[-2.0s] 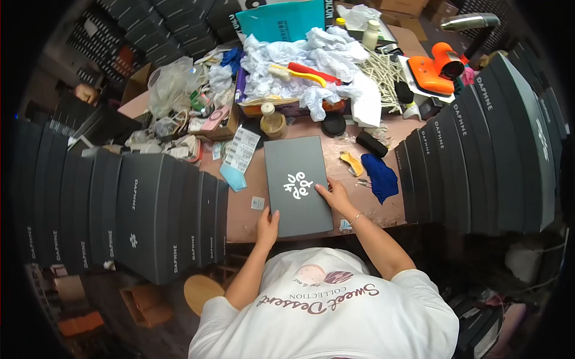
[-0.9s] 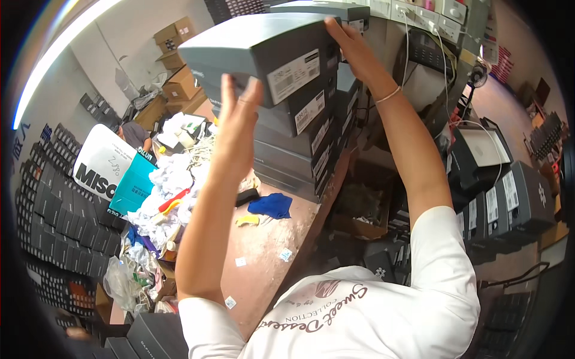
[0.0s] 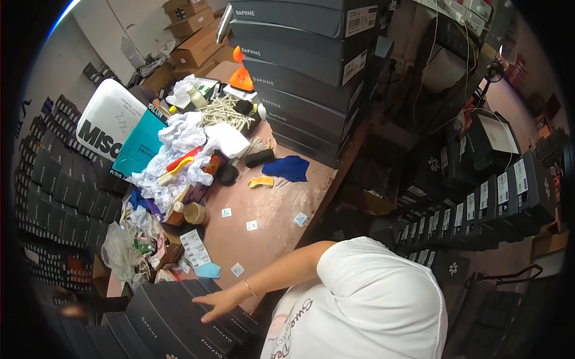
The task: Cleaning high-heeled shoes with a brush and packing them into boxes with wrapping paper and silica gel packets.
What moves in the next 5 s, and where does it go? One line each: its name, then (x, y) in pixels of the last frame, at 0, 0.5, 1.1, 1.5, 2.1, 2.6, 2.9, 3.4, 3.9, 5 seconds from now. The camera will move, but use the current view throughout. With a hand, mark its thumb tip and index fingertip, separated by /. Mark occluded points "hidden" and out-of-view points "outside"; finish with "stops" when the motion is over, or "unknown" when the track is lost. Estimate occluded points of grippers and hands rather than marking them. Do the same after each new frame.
dark gray shoe box base: (166, 325) (188, 283) (241, 237) (243, 232) (240, 225) stops
dark gray shoe box lid with small logo: (155, 330) (183, 286) (228, 229) (244, 229) (224, 269) stops
rose-gold high-heeled sandal: hidden hidden hidden hidden (228, 232) (207, 259) (205, 247) (204, 251) (209, 255) (179, 251)
white wrapping paper sheet: hidden hidden hidden hidden (208, 215) (208, 215) (208, 215) (208, 215) (208, 215) (231, 216)
left hand: (165, 354)/(162, 358) (191, 337)/(178, 323) (219, 259)/(227, 251) (231, 251)/(238, 248) (224, 256)/(222, 252) (219, 256)/(241, 246) (224, 257)/(228, 238) (225, 259)/(232, 246) (225, 266)/(240, 249) (256, 236)/(241, 225)
right hand: (206, 320)/(194, 299) (205, 267)/(200, 263) (251, 200)/(247, 215) (263, 213)/(273, 222) (261, 234)/(261, 230) (252, 239)/(249, 239) (239, 234)/(232, 229) (240, 257)/(235, 247) (248, 266)/(239, 264) (253, 211)/(248, 207)

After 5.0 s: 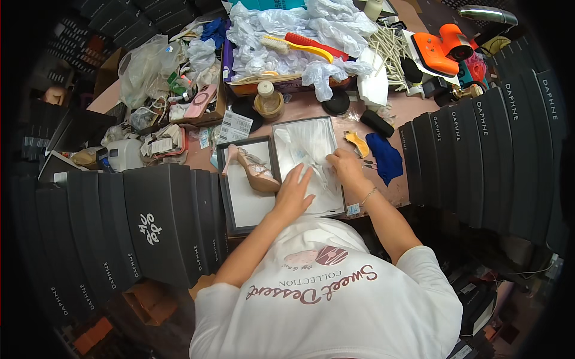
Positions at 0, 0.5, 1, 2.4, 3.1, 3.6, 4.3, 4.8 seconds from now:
rose-gold high-heeled sandal: hidden hidden hidden hidden (350, 146) (327, 190) (297, 187) (301, 201)
white fabric shoe bag: (313, 175) (313, 175) (310, 185) (245, 161) (265, 174) (283, 183) (275, 192) (275, 192)
white wrapping paper sheet: (307, 148) (314, 133) (311, 153) stops
left hand: (311, 191)/(310, 169) (319, 201)/(314, 193) (316, 208)/(307, 201) (243, 178)/(252, 171) (196, 190)/(206, 182) (293, 169)/(328, 177) (286, 184)/(307, 178) (283, 186)/(310, 185)
right hand: (330, 164)/(328, 155) (342, 151)/(339, 150) (318, 180)/(311, 165) (303, 203)/(302, 195) (385, 126)/(373, 125) (355, 136)/(345, 138) (307, 204)/(308, 186) (312, 193)/(298, 178)

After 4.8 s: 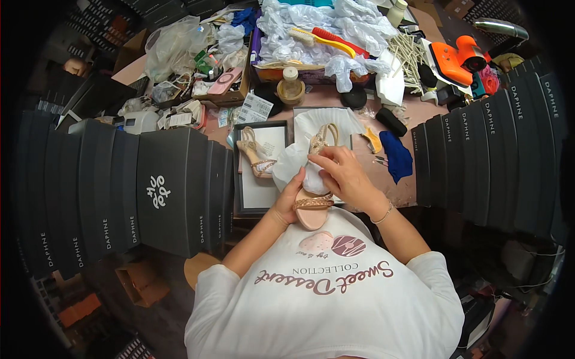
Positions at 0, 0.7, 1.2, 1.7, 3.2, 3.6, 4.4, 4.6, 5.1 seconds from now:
rose-gold high-heeled sandal: (255, 154) (255, 154) (255, 154) (255, 154) (283, 163) (273, 166) (293, 196) (299, 205) (293, 204)
rose-gold high-heeled sandal: (315, 180) (318, 185) (318, 180) (338, 133) (306, 147) stops
yellow rubber cleaning piece: (372, 140) (372, 140) (372, 140) (372, 140) (372, 140) (372, 140) (316, 199) (312, 202) (302, 208)
left hand: (299, 165)/(324, 169) (307, 172)/(330, 178) (313, 175)/(331, 183) (321, 159)/(315, 134) (262, 143)/(288, 139) (253, 150)/(270, 134) (280, 179)/(297, 180) (290, 184)/(305, 186) (282, 185)/(301, 186)
right hand: (327, 172)/(316, 155) (316, 215)/(311, 199) (302, 226)/(313, 209) (325, 173)/(328, 147) (302, 203)/(311, 157) (296, 203)/(297, 167) (324, 201)/(325, 194) (305, 196)/(312, 191) (306, 225)/(312, 218)

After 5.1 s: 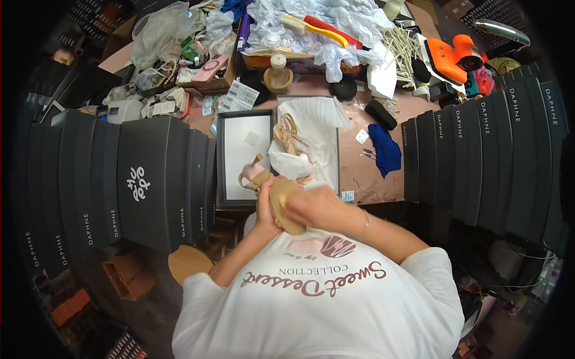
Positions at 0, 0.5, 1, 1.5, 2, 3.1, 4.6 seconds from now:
rose-gold high-heeled sandal: (277, 196) (267, 186) (254, 126) (252, 118) (258, 135) (278, 189) (235, 155)
yellow rubber cleaning piece: (286, 201) (267, 194) (283, 57) (279, 58) (358, 105) (290, 206) (314, 135)
clear plastic bottle with white cap: (279, 70) (279, 70) (276, 69) (285, 57) (344, 81) (281, 69) (281, 69)
left hand: (266, 176)/(285, 177) (264, 171)/(281, 175) (238, 103)/(255, 106) (239, 97)/(261, 98) (239, 115)/(260, 116) (264, 169)/(281, 172) (232, 145)/(246, 153)
right hand: (290, 219)/(296, 211) (276, 203)/(283, 197) (291, 69)/(288, 58) (286, 71)/(282, 53) (368, 93)/(365, 89) (292, 209)/(301, 204) (312, 139)/(316, 142)

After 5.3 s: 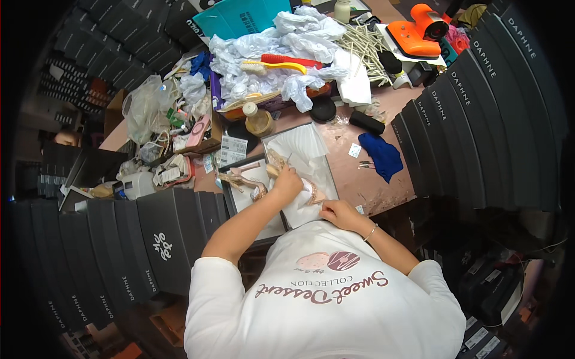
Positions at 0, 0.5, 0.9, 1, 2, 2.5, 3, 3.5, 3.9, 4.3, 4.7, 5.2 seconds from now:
rose-gold high-heeled sandal: (292, 178) (301, 209) (294, 225) (295, 223) (292, 235) (286, 231) (270, 191) (294, 179) (308, 176) (303, 184) stops
yellow rubber cleaning piece: (308, 150) (313, 135) (273, 170) (291, 150) (280, 203) (281, 210) (334, 147) stops
left hand: (293, 186)/(292, 183) (292, 228)/(298, 225) (278, 189)/(315, 191) (273, 187)/(308, 185) (264, 204)/(293, 195) (261, 200)/(289, 190) (227, 166)/(246, 159) (291, 219)/(292, 208) (262, 218)/(267, 211) (317, 228)/(317, 206) (263, 210)/(258, 203) (323, 227)/(324, 232)
right hand: (322, 213)/(326, 213) (320, 139)/(320, 143) (282, 167)/(284, 169) (293, 166)/(296, 166) (285, 228)/(290, 224) (290, 216)/(297, 213) (293, 228)/(288, 175) (318, 186)/(303, 175) (326, 176)/(319, 172) (322, 236)/(318, 220) (338, 234)/(340, 230) (328, 235)/(325, 222)

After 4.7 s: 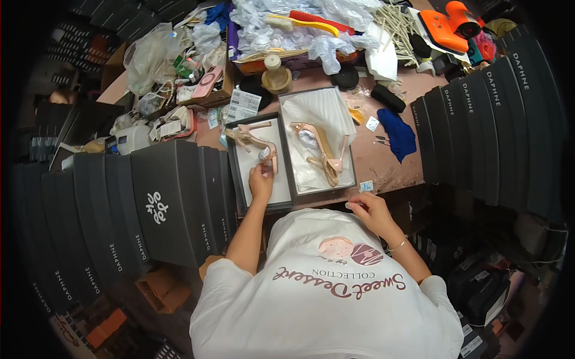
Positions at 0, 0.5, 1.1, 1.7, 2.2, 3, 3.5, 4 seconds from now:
rose-gold high-heeled sandal: (319, 152) (319, 152) (319, 152) (318, 145) (297, 164) (289, 166) (402, 158) (379, 155)
white fabric shoe bag: (313, 166) (313, 166) (313, 166) (313, 166) (313, 166) (313, 166) (317, 140) (284, 158)
left hand: (268, 173)/(263, 165) (335, 198)/(335, 204) (322, 185)/(324, 183) (281, 167)/(284, 163) (287, 153)/(304, 152) (270, 167)/(289, 158) (331, 148)/(327, 140) (247, 126)/(256, 118)
right hand: (351, 207)/(353, 204) (341, 207)/(339, 193) (426, 198)/(428, 196) (335, 156)/(329, 139) (339, 164)/(333, 145) (307, 168)/(310, 124) (394, 182)/(399, 153) (385, 187)/(374, 153)

